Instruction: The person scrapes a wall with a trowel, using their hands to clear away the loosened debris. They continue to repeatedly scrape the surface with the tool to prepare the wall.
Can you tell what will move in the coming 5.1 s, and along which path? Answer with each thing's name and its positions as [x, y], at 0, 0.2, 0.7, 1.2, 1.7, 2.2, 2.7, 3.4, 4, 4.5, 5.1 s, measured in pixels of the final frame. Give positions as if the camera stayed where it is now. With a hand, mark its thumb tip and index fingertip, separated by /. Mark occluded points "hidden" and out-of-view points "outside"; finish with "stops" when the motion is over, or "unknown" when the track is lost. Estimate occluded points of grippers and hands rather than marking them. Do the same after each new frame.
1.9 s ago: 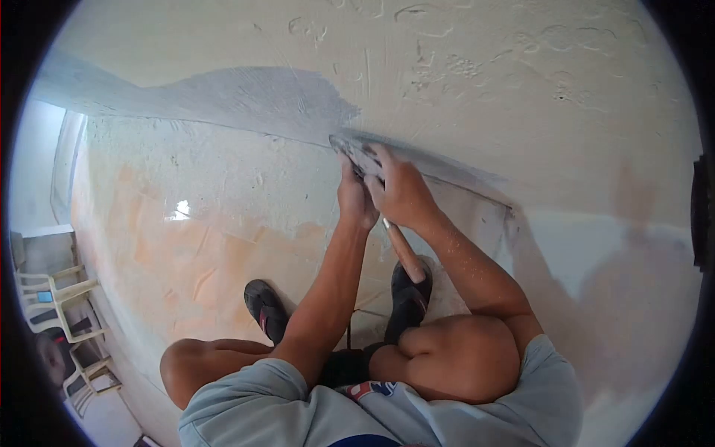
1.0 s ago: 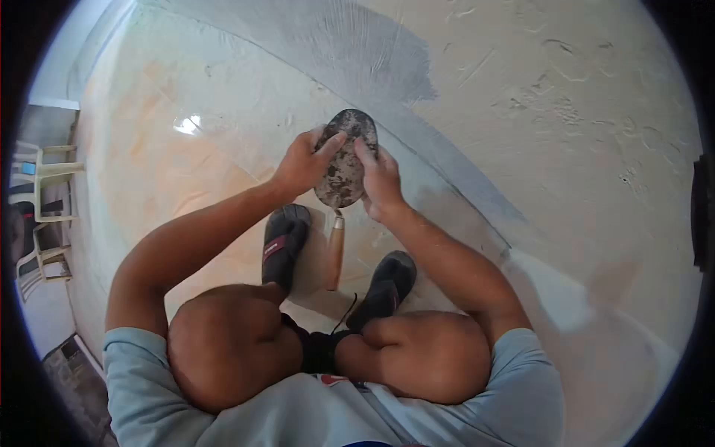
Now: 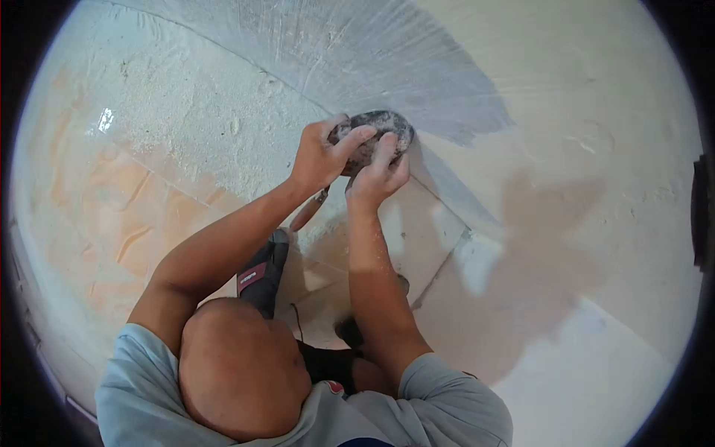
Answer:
left hand: [365, 133]/[356, 142] [368, 129]/[357, 139] [367, 125]/[355, 137] [362, 126]/[353, 139] [361, 120]/[352, 132] [360, 126]/[351, 138] [365, 123]/[356, 135] [364, 124]/[351, 135] [362, 124]/[355, 137] [363, 122]/[355, 136] [364, 118]/[358, 135]
right hand: [390, 136]/[381, 133] [390, 135]/[380, 134] [390, 130]/[379, 131] [387, 131]/[377, 136] [393, 127]/[384, 133] [385, 128]/[376, 138] [388, 127]/[380, 134] [392, 125]/[383, 132] [389, 125]/[381, 133] [395, 122]/[386, 134] [397, 119]/[387, 132]

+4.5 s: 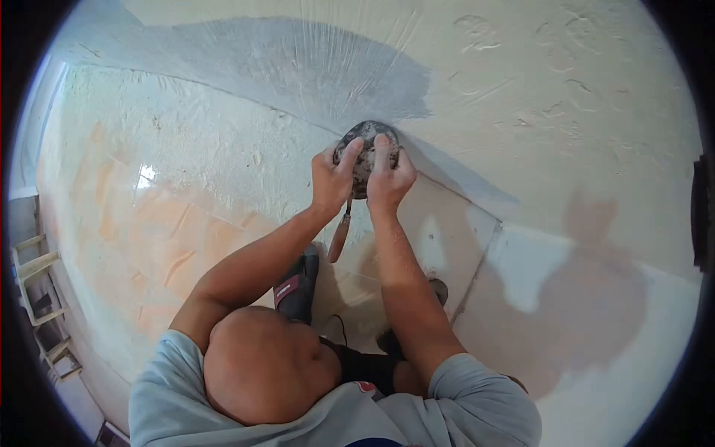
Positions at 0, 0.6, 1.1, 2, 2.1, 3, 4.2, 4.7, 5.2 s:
metal trowel with wooden handle: [362, 171] [364, 169] [365, 169] [369, 167] [367, 169] [370, 167] [374, 166] [376, 162] [372, 166]
right hand: [386, 133]/[384, 146] [385, 130]/[384, 144] [388, 133]/[388, 148] [390, 135]/[387, 149] [387, 132]/[385, 146] [392, 130]/[389, 145] [396, 128]/[395, 143] [400, 123]/[397, 134] [395, 128]/[393, 138]

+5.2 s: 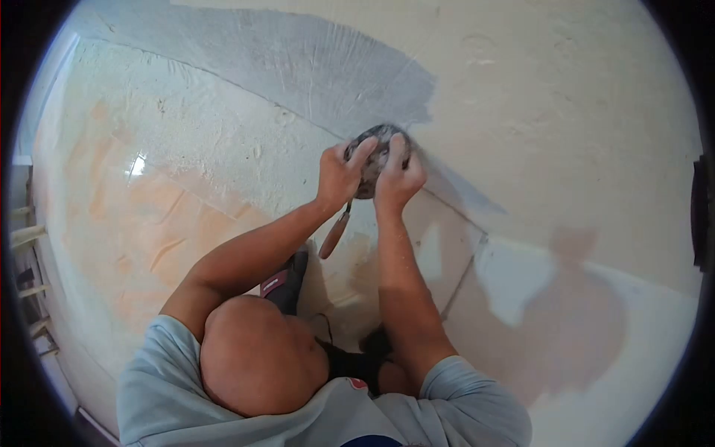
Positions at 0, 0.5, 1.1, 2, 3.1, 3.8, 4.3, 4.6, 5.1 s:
right hand: [397, 137]/[394, 147] [400, 133]/[396, 141] [400, 130]/[393, 142] [403, 133]/[395, 143] [413, 134]/[404, 147] [389, 152]/[380, 160] [393, 147]/[384, 159] [390, 147]/[382, 157] [400, 141]/[391, 151]

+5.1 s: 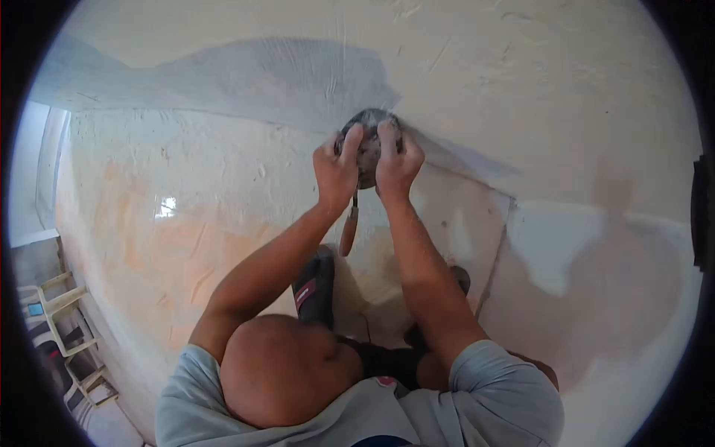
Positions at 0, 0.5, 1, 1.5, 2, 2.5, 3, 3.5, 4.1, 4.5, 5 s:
metal trowel with wooden handle: [368, 160] [367, 169] [370, 161] [374, 154] [392, 205] [320, 172] [343, 164] [393, 187] [447, 157] [433, 156] [439, 162]
left hand: [355, 130]/[354, 146] [357, 133]/[354, 153] [359, 132]/[352, 153] [364, 124]/[355, 147] [365, 176]/[398, 191] [298, 164]/[308, 164] [326, 135]/[336, 150] [339, 144]/[368, 149] [413, 120]/[455, 120] [412, 125]/[427, 124] [406, 122]/[407, 115]
right hand: [385, 125]/[382, 137] [384, 131]/[381, 141] [389, 124]/[387, 139] [396, 115]/[391, 129] [384, 219]/[391, 176] [330, 182]/[326, 163] [349, 169]/[348, 154] [384, 209]/[364, 162] [432, 160]/[426, 139] [411, 150]/[395, 134] [427, 153]/[415, 138]

